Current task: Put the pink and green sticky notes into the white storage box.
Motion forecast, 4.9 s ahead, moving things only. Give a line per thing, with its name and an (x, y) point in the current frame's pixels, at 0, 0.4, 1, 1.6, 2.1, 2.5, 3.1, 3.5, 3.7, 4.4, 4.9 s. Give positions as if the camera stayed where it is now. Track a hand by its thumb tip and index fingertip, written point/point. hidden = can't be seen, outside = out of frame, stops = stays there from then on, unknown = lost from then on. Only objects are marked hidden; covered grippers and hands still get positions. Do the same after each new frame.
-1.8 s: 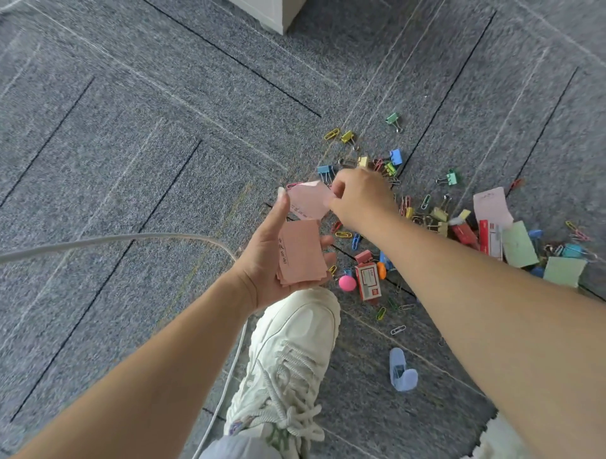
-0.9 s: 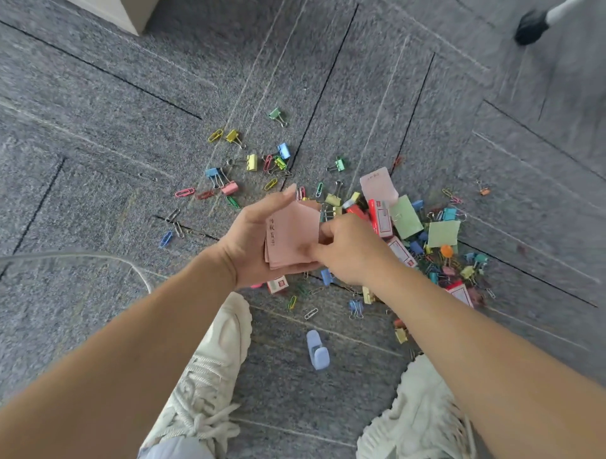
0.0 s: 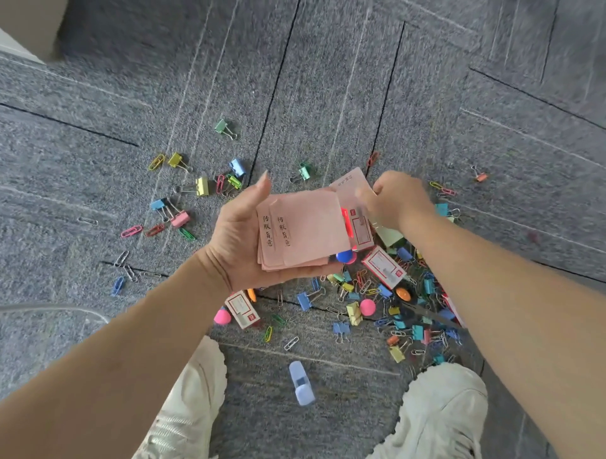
stack of pink sticky notes: (299, 230) (339, 173) (316, 171) (335, 200) (338, 211) (335, 207) (344, 203) (343, 206) (343, 208) (364, 212) (365, 210)
pink sticky note: (309, 226) (342, 172) (318, 169) hidden hidden hidden hidden hidden hidden hidden hidden
pink sticky note: (351, 188) (367, 176) (407, 155) (333, 200) (338, 211) (332, 206) (341, 202) (342, 205) (343, 207) (365, 212) (365, 210)
green sticky note: (388, 233) (388, 233) (388, 233) (388, 233) (402, 205) (358, 209) (372, 208) (369, 212) (370, 215) (385, 242) hidden
green sticky note: (434, 236) (434, 236) (434, 236) (434, 236) (434, 236) (434, 237) (433, 238) (429, 241) (432, 250) (396, 211) (393, 217)
left hand: (285, 190)/(339, 203) (354, 117)/(380, 152) (319, 86)/(352, 153) (351, 128)/(376, 184) (359, 158)/(374, 198) (376, 175)/(384, 195) (370, 159)/(391, 186) (368, 161)/(390, 194) (371, 163)/(393, 199) (398, 165)/(422, 208) (401, 163)/(414, 196)
right hand: (361, 189)/(378, 205) (371, 188)/(379, 187) (413, 123)/(414, 131) (394, 184)/(402, 184) (400, 202)/(411, 208) (359, 216)/(365, 208) (430, 227)/(453, 219) (428, 235)/(429, 230) (426, 244)/(436, 242) (399, 215)/(413, 218) (397, 214)/(405, 224)

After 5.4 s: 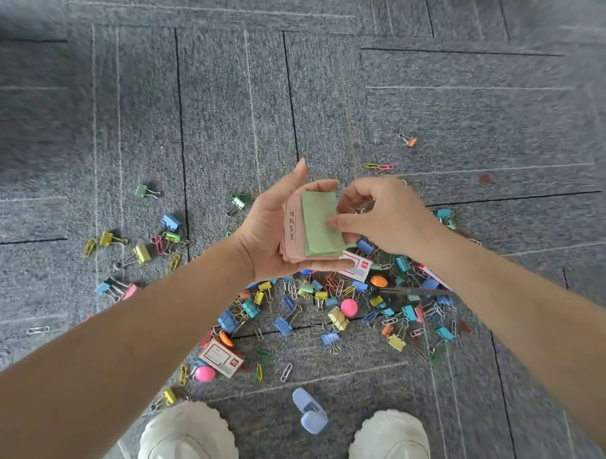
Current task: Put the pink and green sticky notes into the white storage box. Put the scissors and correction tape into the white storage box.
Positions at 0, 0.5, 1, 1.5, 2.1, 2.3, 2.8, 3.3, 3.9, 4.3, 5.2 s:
stack of pink sticky notes: (297, 227) (311, 203) (311, 175) hidden hidden hidden hidden hidden hidden hidden hidden
green sticky note: (322, 222) (339, 211) (348, 172) hidden hidden hidden hidden hidden hidden hidden hidden
left hand: (312, 169)/(345, 194) (342, 219)/(338, 207) (328, 191)/(341, 171) unknown
right hand: (325, 222)/(341, 211) (337, 215)/(339, 204) (347, 174)/(354, 166) unknown

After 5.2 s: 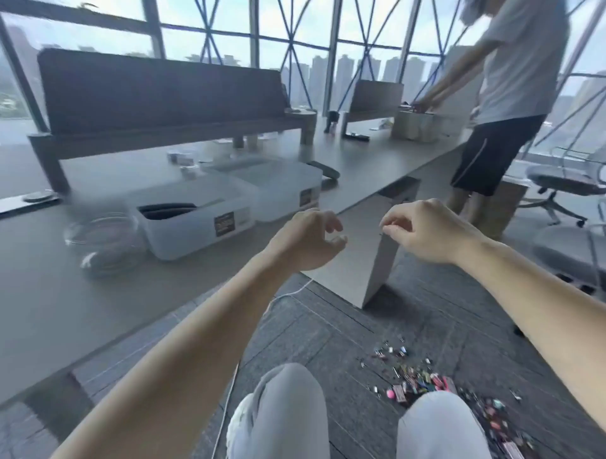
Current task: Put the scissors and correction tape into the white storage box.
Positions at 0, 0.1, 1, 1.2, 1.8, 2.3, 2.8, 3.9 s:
black-handled scissors: (491, 444) (491, 444) (491, 444) (491, 444) (491, 444) (521, 411) (551, 337) (279, 182)
light blue correction tape: (425, 447) (425, 447) (425, 447) (425, 447) (438, 443) (474, 394) (476, 321) (178, 193)
left hand: (345, 237)/(341, 233) (398, 283)/(395, 283) (460, 412)/(450, 413) (440, 444)/(440, 435) (432, 437)/(440, 435) (467, 391)/(475, 389) (474, 331)/(479, 319) (196, 199)/(194, 191)
right hand: (386, 227)/(379, 232) (451, 290)/(442, 295) (555, 429)/(554, 438) (540, 454)/outside outside (534, 423)/(540, 430) (545, 357)/(541, 354) (278, 195)/(283, 184)

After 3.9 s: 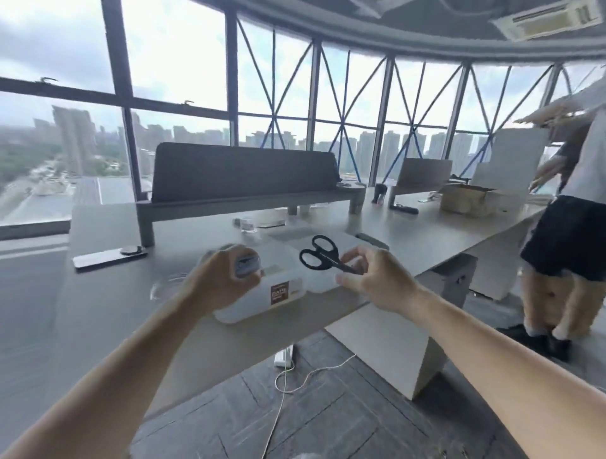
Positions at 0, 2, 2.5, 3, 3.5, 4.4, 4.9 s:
light blue correction tape: (246, 266) (261, 245) (271, 261) (276, 271) (288, 271) (280, 277) (285, 290)
left hand: (261, 273)/(259, 264) (275, 247)/(254, 236) unknown
right hand: (334, 276)/(339, 266) (268, 251)/(254, 243) (276, 267)/(275, 259) (280, 272)/(286, 271) (297, 265)/(297, 264) (284, 269)/(285, 273) unknown

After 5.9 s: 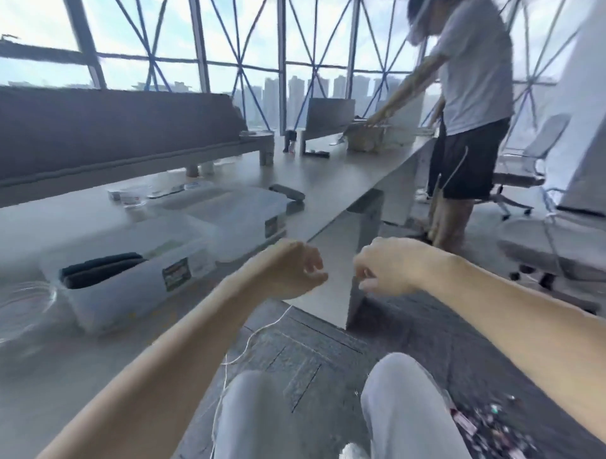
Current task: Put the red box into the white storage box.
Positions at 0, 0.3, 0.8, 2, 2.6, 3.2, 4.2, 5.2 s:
small red and white box: hidden (402, 418) (402, 418) hidden (411, 403) (393, 391) (416, 414) (457, 415)
small red and white box: hidden hidden (448, 401) (448, 401) (448, 401) (445, 395) (458, 414) (464, 418)
left hand: (329, 271)/(324, 271) (398, 349)/(383, 353) (429, 366)/(422, 369) (412, 420)/(406, 409) (418, 411)/(414, 407) (393, 394)/(393, 389) (425, 411)/(418, 408) (466, 432)/(460, 407)
right hand: (362, 283)/(363, 284) (479, 366)/(473, 369) (508, 370)/(507, 375) (475, 429)/(477, 429) (462, 426)/(468, 426) (438, 394)/(450, 394) (462, 406)/(454, 407) (471, 414)/(466, 417)

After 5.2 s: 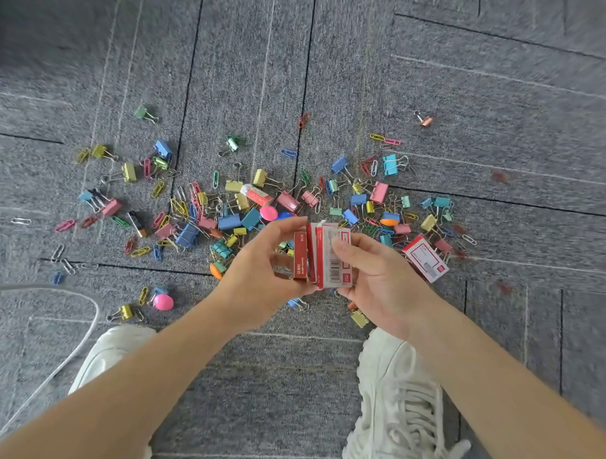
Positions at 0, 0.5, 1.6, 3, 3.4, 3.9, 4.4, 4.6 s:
small red and white box: (300, 254) (281, 265) (280, 274) (197, 273) (184, 276) (183, 272) (180, 257) (180, 254)
small red and white box: (333, 256) (309, 258) (302, 268) (207, 271) (191, 272) (191, 268) (190, 255) (191, 251)
small red and white box: (316, 255) (292, 259) (288, 270) (204, 272) (191, 273) (191, 270) (189, 256) (189, 252)
small red and white box: (425, 258) (425, 258) (419, 252) (223, 267) (211, 268) (211, 263) (208, 248) (209, 246)
small eraser in red sleeve: (257, 195) (257, 195) (257, 195) (252, 190) (256, 192) (247, 188) (214, 240) (210, 238)
left hand: (318, 288)/(309, 222) (318, 296)/(303, 213) (315, 299)/(303, 236) (244, 302)/(223, 238) (234, 302)/(209, 242) (234, 297)/(208, 239) (233, 278)/(198, 224) (235, 276)/(196, 219)
right hand: (332, 247)/(324, 241) (305, 252)/(306, 258) (416, 271)/(432, 243) (250, 188)/(262, 187) (245, 202)/(268, 187) (245, 198)/(259, 200) (202, 258)/(228, 249) (197, 242)/(227, 246)

